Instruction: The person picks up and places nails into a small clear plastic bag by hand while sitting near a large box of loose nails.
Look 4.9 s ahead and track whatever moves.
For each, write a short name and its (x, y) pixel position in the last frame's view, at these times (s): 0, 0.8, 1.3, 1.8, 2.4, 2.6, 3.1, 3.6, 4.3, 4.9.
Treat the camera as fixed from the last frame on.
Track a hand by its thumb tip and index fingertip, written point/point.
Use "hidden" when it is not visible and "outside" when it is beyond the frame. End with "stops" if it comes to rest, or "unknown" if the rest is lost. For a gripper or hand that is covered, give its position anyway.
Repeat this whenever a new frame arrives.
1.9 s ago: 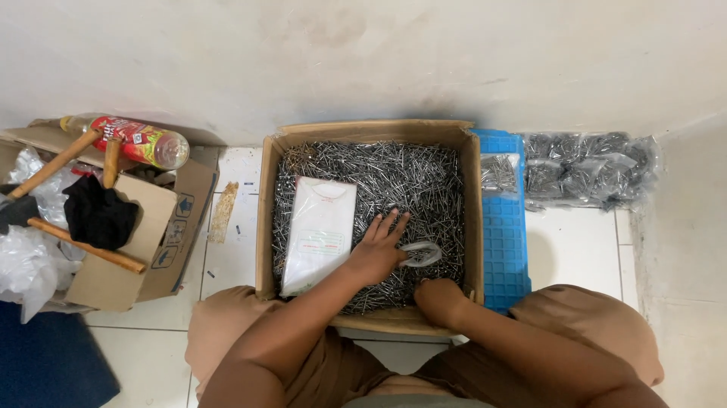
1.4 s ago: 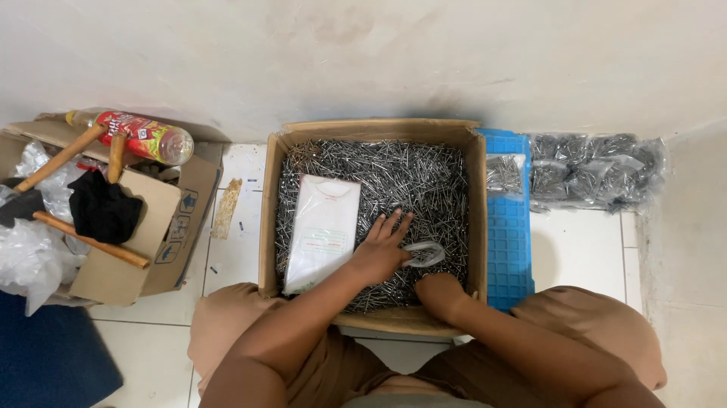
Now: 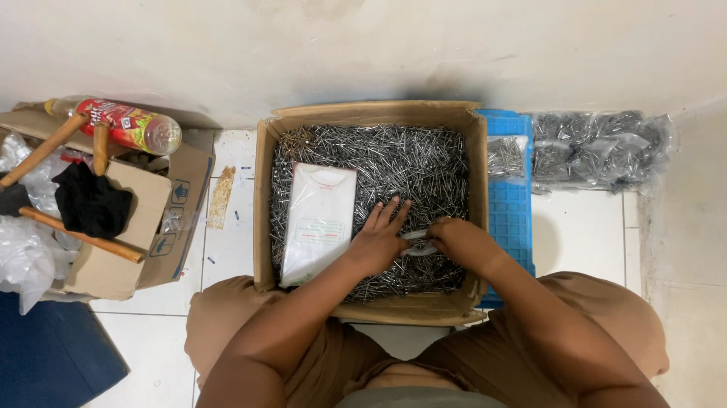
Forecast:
right hand: (436, 242)/(432, 239) (431, 281)/(434, 280) (432, 281)/(435, 285) (435, 249)/(435, 240) (433, 261)/(431, 259) (432, 283)/(437, 286) (426, 279)/(426, 281) (425, 273)/(424, 267) (431, 280)/(433, 278) (433, 279)/(432, 283)

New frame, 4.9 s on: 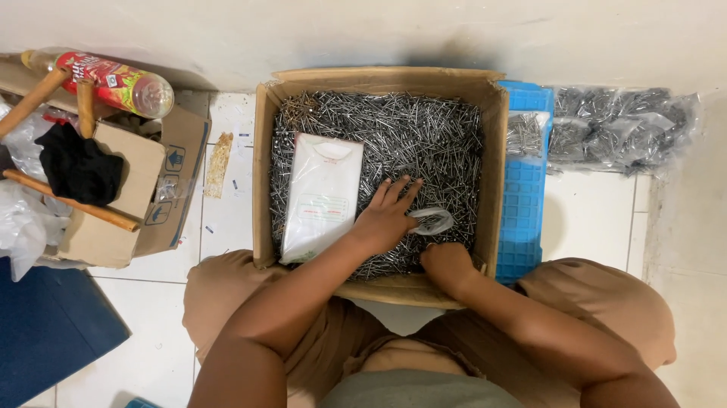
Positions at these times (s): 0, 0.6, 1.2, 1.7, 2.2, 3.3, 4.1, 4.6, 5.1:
right hand: (438, 259)/(436, 264) (439, 226)/(440, 217) (452, 228)/(435, 227) (435, 265)/(431, 260) (430, 262)/(428, 253) (448, 230)/(431, 214) (432, 256)/(427, 254) (429, 251)/(425, 249) (435, 256)/(434, 252)

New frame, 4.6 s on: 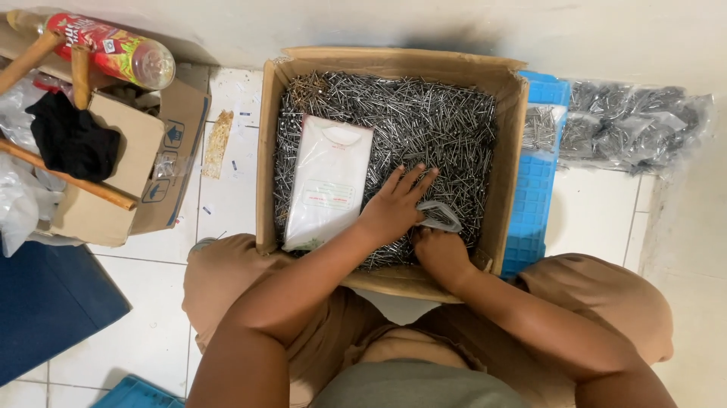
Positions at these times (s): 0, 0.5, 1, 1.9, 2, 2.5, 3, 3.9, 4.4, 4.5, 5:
small clear plastic bag: (438, 216) (429, 212) (434, 214) (430, 215) (431, 215) (430, 215) (429, 215) (423, 214) (433, 215) stops
right hand: (430, 241)/(426, 238) (439, 246)/(437, 242) (455, 217)/(452, 214) (448, 219)/(446, 211) (451, 217)/(448, 210) (450, 218)/(450, 209) (439, 220)/(446, 211) (439, 222)/(434, 211) (427, 248)/(421, 238) stops

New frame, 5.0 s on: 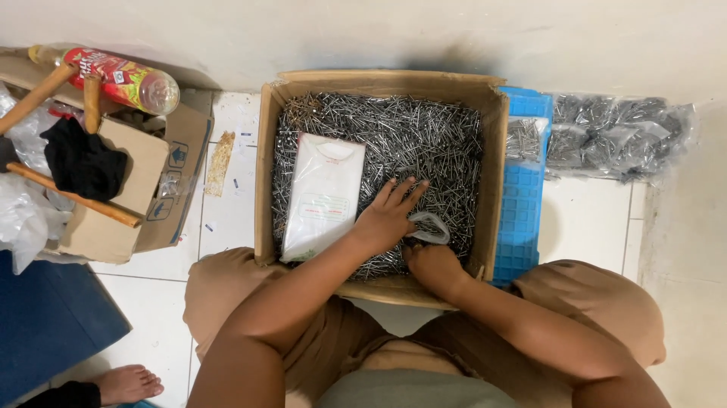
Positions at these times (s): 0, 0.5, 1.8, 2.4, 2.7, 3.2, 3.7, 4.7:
right hand: (422, 257)/(417, 253) (439, 251)/(432, 246) (430, 239)/(431, 232) (423, 263)/(427, 260) (422, 260)/(424, 259) (423, 266)/(424, 263) (428, 273)/(425, 264) (444, 234)/(442, 234)

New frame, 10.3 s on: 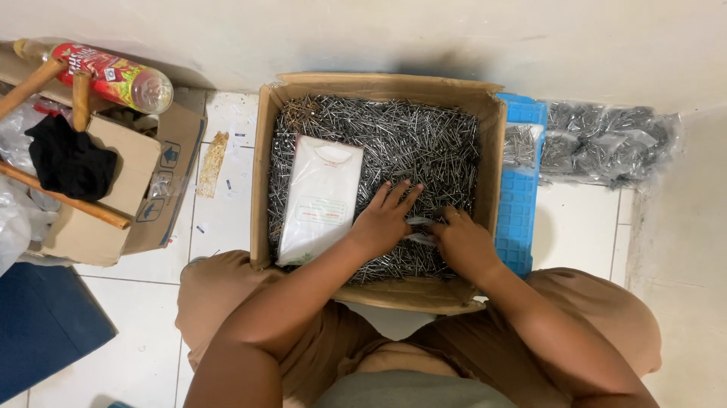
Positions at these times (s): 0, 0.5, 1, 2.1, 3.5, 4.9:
right hand: (436, 239)/(434, 231) (439, 233)/(424, 229) (442, 233)/(433, 230) (427, 274)/(426, 272) (437, 227)/(431, 219) (445, 228)/(437, 233)

